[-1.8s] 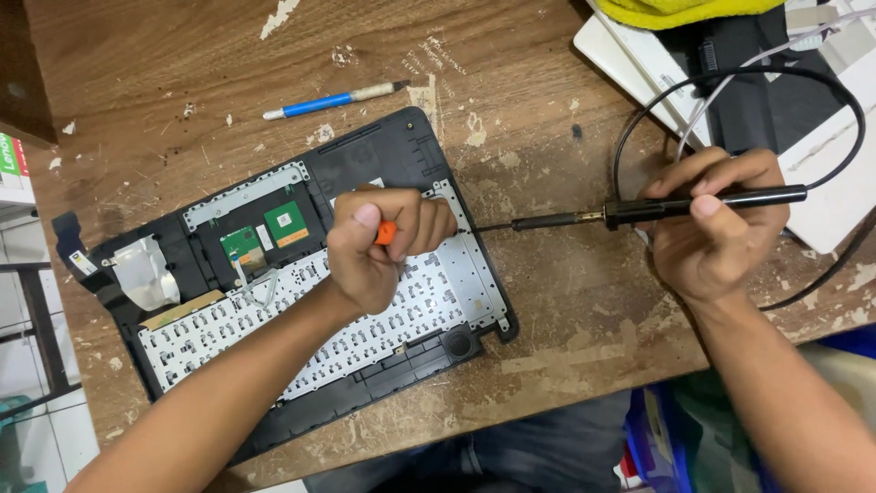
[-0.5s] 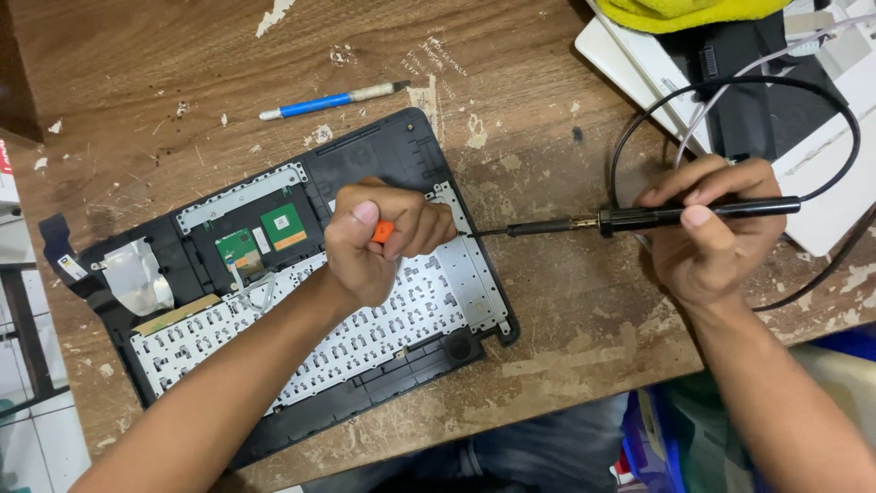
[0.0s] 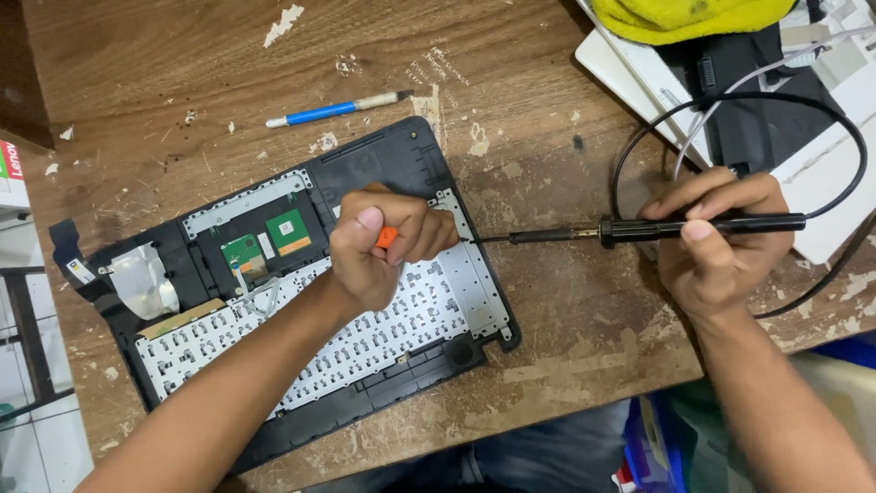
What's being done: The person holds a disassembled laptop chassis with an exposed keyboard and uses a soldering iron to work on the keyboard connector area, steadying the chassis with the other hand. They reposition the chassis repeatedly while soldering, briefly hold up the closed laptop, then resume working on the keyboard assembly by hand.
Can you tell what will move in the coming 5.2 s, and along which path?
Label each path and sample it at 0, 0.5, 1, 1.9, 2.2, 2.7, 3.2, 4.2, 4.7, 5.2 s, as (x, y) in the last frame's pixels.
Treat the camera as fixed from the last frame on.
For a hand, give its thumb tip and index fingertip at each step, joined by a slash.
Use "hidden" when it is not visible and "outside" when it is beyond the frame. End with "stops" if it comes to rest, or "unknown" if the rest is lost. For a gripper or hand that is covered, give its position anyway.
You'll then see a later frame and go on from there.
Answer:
black soldering iron: (635, 231) (643, 232) (633, 225) (633, 218) (640, 221) (673, 225) (678, 229) (331, 117) (291, 115) (292, 115)
orange and black screwdriver: (409, 237) (409, 236) (410, 236) (408, 235) (408, 235) (409, 237) (353, 221) (274, 408) (304, 375) (301, 376)
left hand: (380, 209)/(389, 258) (383, 211)/(389, 257) (379, 211)/(391, 257) (382, 209)/(387, 254) (384, 209)/(389, 254) (384, 207)/(388, 255) (309, 189)/(339, 239) (296, 474)/(296, 441) (346, 448)/(328, 421) (353, 409)/(312, 419)
right hand: (689, 218)/(701, 209) (700, 221)/(706, 213) (686, 209)/(691, 203) (687, 199)/(690, 196) (691, 201)/(697, 196) (736, 206)/(745, 201) (760, 212)/(739, 202) (359, 109)/(373, 99) (315, 108)/(326, 100) (314, 107)/(325, 99)

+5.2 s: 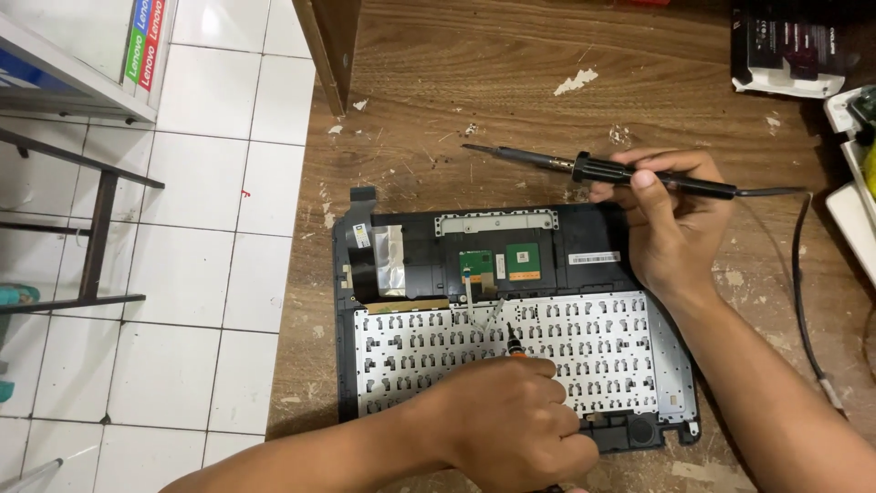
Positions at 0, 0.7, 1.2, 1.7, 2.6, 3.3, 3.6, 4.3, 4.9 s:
black soldering iron: (600, 168) (601, 169) (875, 232) (868, 279) (856, 290) (856, 290) (853, 290) (854, 283) (850, 278)
orange and black screwdriver: (527, 404) (526, 404) (578, 398) (709, 358) (694, 357) (679, 358) (676, 355) (696, 355) (690, 342)
left hand: (593, 458)/(535, 451) outside/(535, 452) (595, 435)/(523, 428) (715, 337)/(665, 369) (701, 327)/(658, 362) (689, 335)/(639, 361) (685, 332)/(637, 358) (706, 331)/(652, 360) (692, 320)/(649, 351)
right hand: (636, 173)/(642, 167) (641, 173)/(645, 169) outside outside outside outside outside outside outside

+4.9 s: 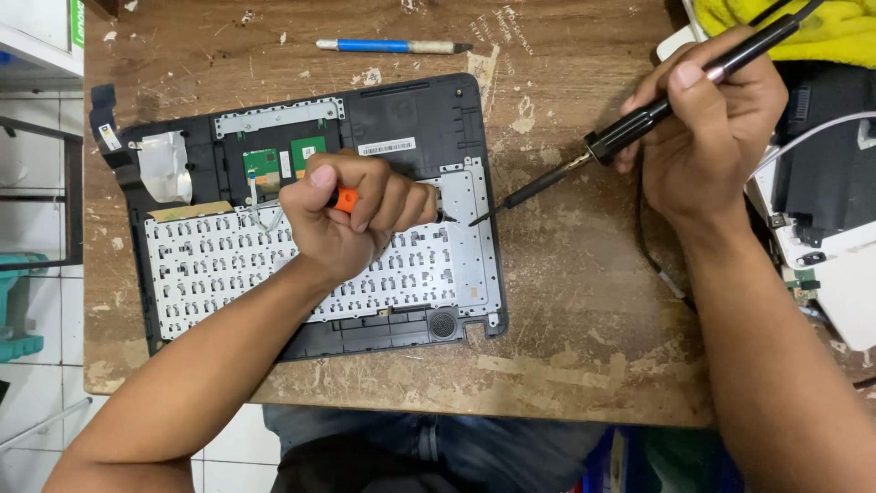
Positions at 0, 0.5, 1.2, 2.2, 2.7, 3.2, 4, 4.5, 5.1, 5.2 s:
black soldering iron: (624, 130) (618, 132) (635, 124) (639, 124) (644, 133) (621, 165) (581, 201) (574, 210) (579, 204) (580, 204)
orange and black screwdriver: (381, 207) (379, 203) (382, 208) (395, 213) (390, 214) (392, 268) (403, 293) (403, 289) (403, 275) (402, 274)
left hand: (338, 172)/(355, 223) (338, 165)/(358, 219) (343, 169)/(360, 223) (361, 183)/(375, 228) (346, 171)/(367, 230) (373, 225)/(366, 275) (394, 251)/(378, 291) (401, 242)/(378, 285) (399, 223)/(379, 268) (398, 220)/(378, 266)
right hand: (677, 65)/(672, 88) (667, 71)/(662, 96) (691, 61)/(682, 81) (695, 55)/(691, 77) (701, 66)/(699, 87) (665, 104)/(667, 121) (609, 149)/(610, 163) (606, 156)/(606, 172) (613, 150)/(613, 162) (614, 149)/(613, 162)

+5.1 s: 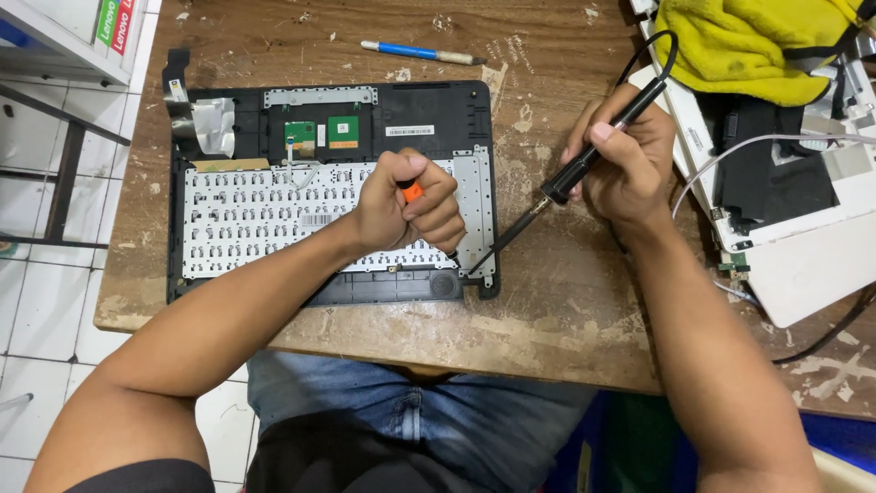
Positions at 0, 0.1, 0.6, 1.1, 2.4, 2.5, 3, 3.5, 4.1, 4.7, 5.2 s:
black soldering iron: (568, 175) (569, 176) (567, 177) (559, 181) (557, 182) (558, 182) (565, 182) (556, 181) (557, 182) (591, 168) (603, 162)
right hand: (596, 132)/(596, 143) (597, 131)/(596, 144) (595, 133)/(596, 145) (586, 139)/(587, 151) (583, 137)/(584, 150) (584, 138)/(585, 150) (590, 139)/(594, 149) (583, 139)/(584, 153) (580, 139)/(584, 152) (620, 123)/(624, 135) (628, 116)/(633, 131)

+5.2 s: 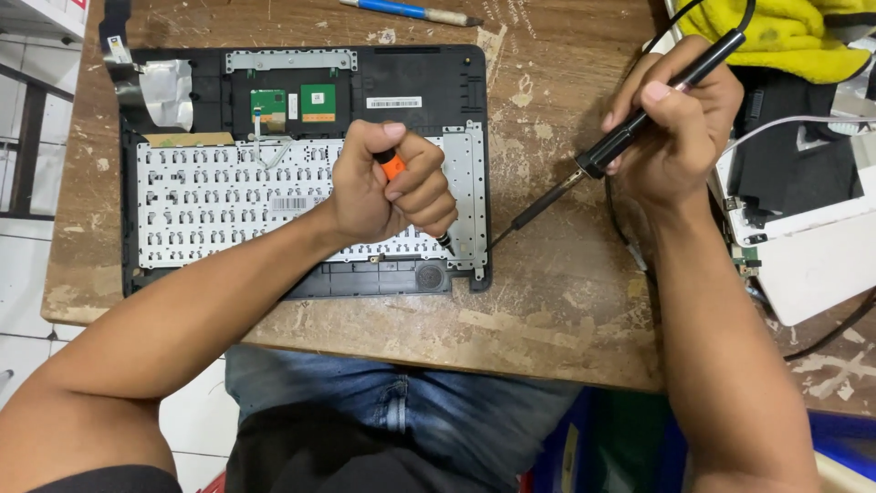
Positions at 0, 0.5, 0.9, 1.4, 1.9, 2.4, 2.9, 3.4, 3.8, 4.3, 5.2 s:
black soldering iron: (612, 144) (600, 150) (584, 157) (581, 157) (583, 156) (581, 156) (581, 156) (578, 157) (579, 155) (585, 157) (645, 131)
orange and black screwdriver: (412, 196) (427, 215) (422, 219) (426, 211) stops
left hand: (403, 131)/(389, 188) (428, 172)/(401, 218) (432, 185)/(401, 218) (427, 186)/(404, 212) (432, 169)/(403, 210) (433, 169)/(404, 209) (432, 164)/(404, 209) (434, 165)/(404, 208) (435, 159)/(404, 210) (436, 161)/(405, 211) (428, 193)/(403, 213)
right hand: (644, 91)/(648, 109) (632, 92)/(626, 113) (611, 102)/(611, 121) (609, 102)/(610, 120) (611, 102)/(611, 121) (609, 103)/(609, 122) (609, 100)/(608, 117) (603, 101)/(604, 119) (601, 103)/(603, 119) (607, 107)/(608, 119) (688, 70)/(689, 84)

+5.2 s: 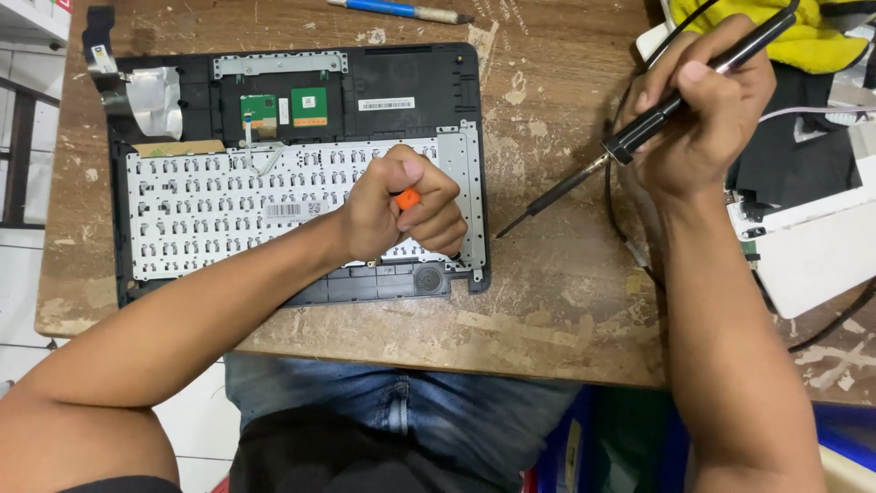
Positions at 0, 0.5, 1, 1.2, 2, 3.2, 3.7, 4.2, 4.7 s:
black soldering iron: (641, 127) (663, 125) (642, 120) (636, 119) (572, 135) (480, 71) (457, 55) (433, 22) (410, 41)
orange and black screwdriver: (423, 218) (419, 211) (270, 163) (168, 93) outside outside stops
left hand: (422, 197)/(398, 218) (420, 170)/(392, 219) (330, 104)/(327, 173) (234, 18)/(310, 67) (303, 86)/(292, 23) (348, 275)/(328, 187) (356, 319)/(333, 266) (358, 290)/(323, 280) (365, 260)/(353, 260)
right hand: (683, 65)/(685, 79) (715, 50)/(708, 71) (691, 46)/(693, 67) (693, 40)/(691, 64) (633, 85)/(620, 91) (552, 13)/(525, 43) outside/(497, 16) outside outside

